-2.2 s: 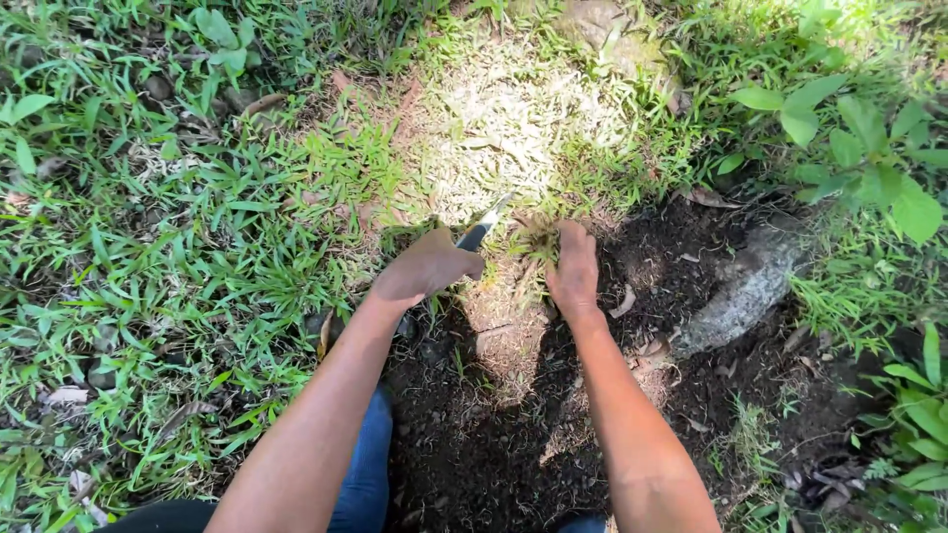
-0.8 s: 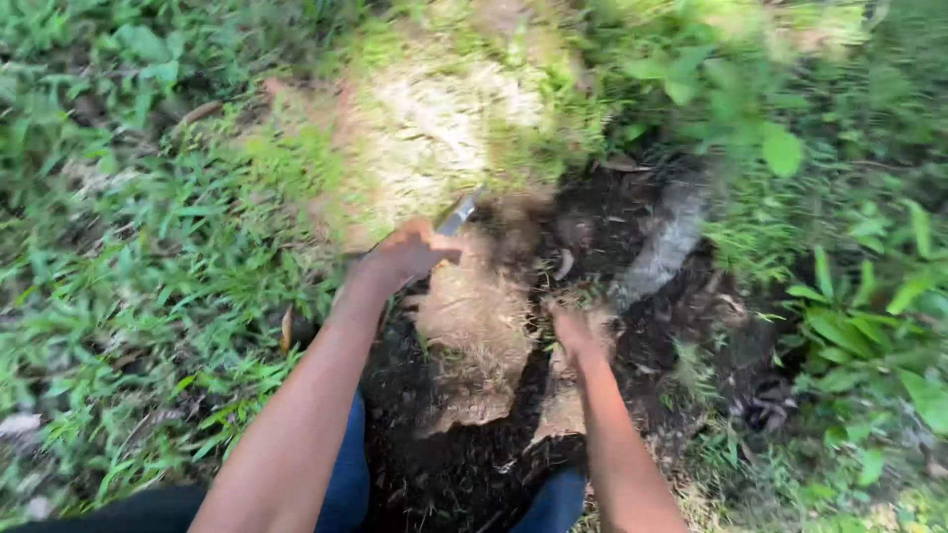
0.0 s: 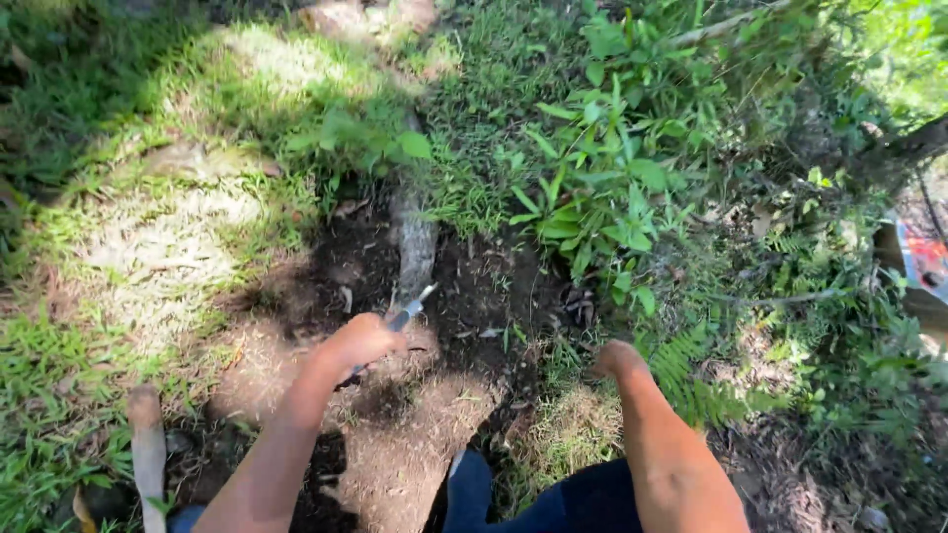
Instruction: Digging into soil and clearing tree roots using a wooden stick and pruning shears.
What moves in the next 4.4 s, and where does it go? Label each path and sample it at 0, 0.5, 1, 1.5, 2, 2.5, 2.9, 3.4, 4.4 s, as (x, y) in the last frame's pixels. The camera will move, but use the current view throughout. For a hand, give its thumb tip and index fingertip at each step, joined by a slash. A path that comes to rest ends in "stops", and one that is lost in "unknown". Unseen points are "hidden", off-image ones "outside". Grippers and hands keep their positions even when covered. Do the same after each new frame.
pruning shears: (403, 315) (412, 309) (387, 282) (384, 274) (372, 244) (352, 240) (400, 235) (414, 224) (414, 255)
broad-leaved seedling: (393, 142) (393, 142) (393, 142) (393, 142) (393, 142) (439, 137) (459, 140) (467, 157) hidden
left hand: (407, 343)/(394, 355) (426, 334)/(414, 331) (384, 313)/(368, 302) (362, 293)/(356, 285) (362, 265)/(354, 263) (366, 247)/(363, 256) (403, 241)/(409, 250) (418, 226)/(426, 232) (426, 272)/(421, 270)
right hand: (599, 365)/(603, 360) (483, 343)/(494, 338) (474, 410)/(483, 392) (484, 312)/(514, 308) (490, 265)/(495, 257) (432, 174)/(430, 170) (419, 191)/(424, 188) (429, 193)/(428, 191) (517, 259)/(521, 262)

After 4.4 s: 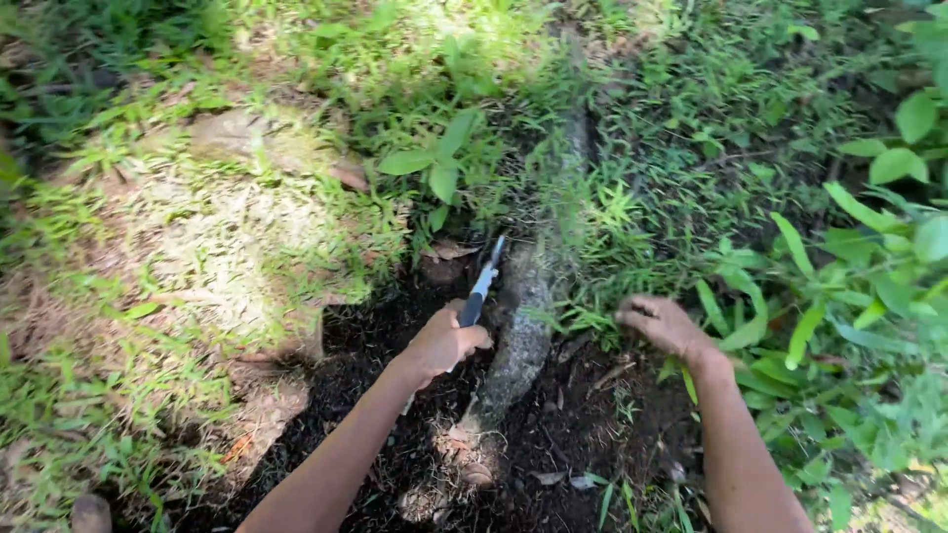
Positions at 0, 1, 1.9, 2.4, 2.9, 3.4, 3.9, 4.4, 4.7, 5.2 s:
pruning shears: (476, 301) (483, 322) (482, 330) (483, 338) (486, 334) (495, 340) (489, 333) (459, 309) (489, 337) (554, 329)
tuft of green grass: hidden (545, 185) (524, 197) (548, 235) (619, 313) hidden hidden hidden hidden hidden
left hand: (488, 337)/(482, 320) (501, 367)/(486, 345) (499, 368)/(490, 348) (501, 372)/(492, 354) (501, 372)/(493, 358) (510, 371)/(491, 352) (505, 368)/(477, 339) (471, 354)/(437, 327) (510, 364)/(497, 356) (573, 325)/(569, 335)
right hand: (618, 317)/(620, 316) (496, 233)/(540, 183) (509, 237)/(518, 229) (511, 262)/(513, 267) (646, 318)/(645, 320) (563, 341)/(563, 334) (550, 289)/(546, 260) (572, 265)/(582, 251) (579, 266)/(579, 252) (581, 265)/(585, 261)

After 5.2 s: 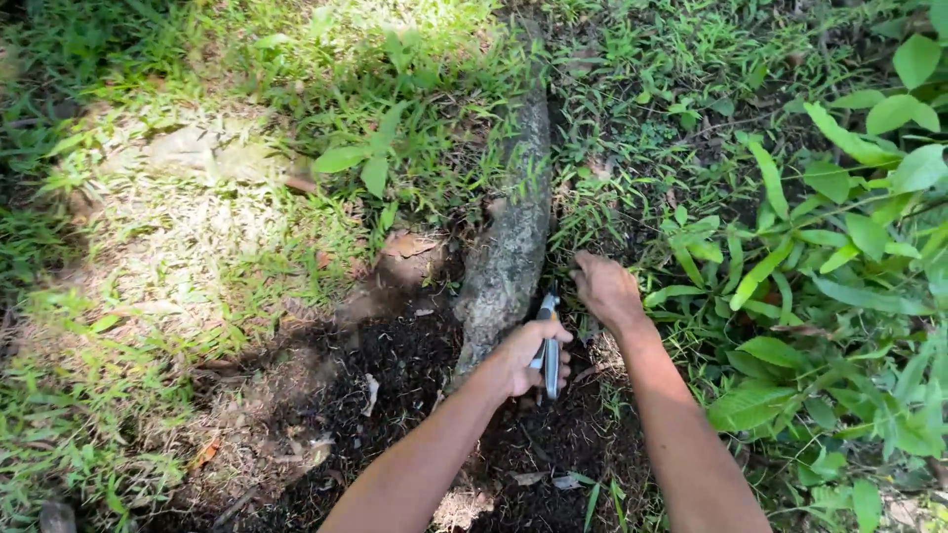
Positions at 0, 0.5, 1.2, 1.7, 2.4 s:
pruning shears: (548, 341) (553, 320) (530, 331) (567, 315) (635, 310)
left hand: (567, 337)/(564, 346) (573, 328)/(568, 330) (547, 340)/(544, 345) (586, 330)/(578, 338) (650, 320)/(642, 327)
right hand: (575, 273)/(580, 269) (586, 272)/(588, 263) (572, 327)/(565, 284) (640, 279)/(641, 259) (720, 290)/(718, 296)

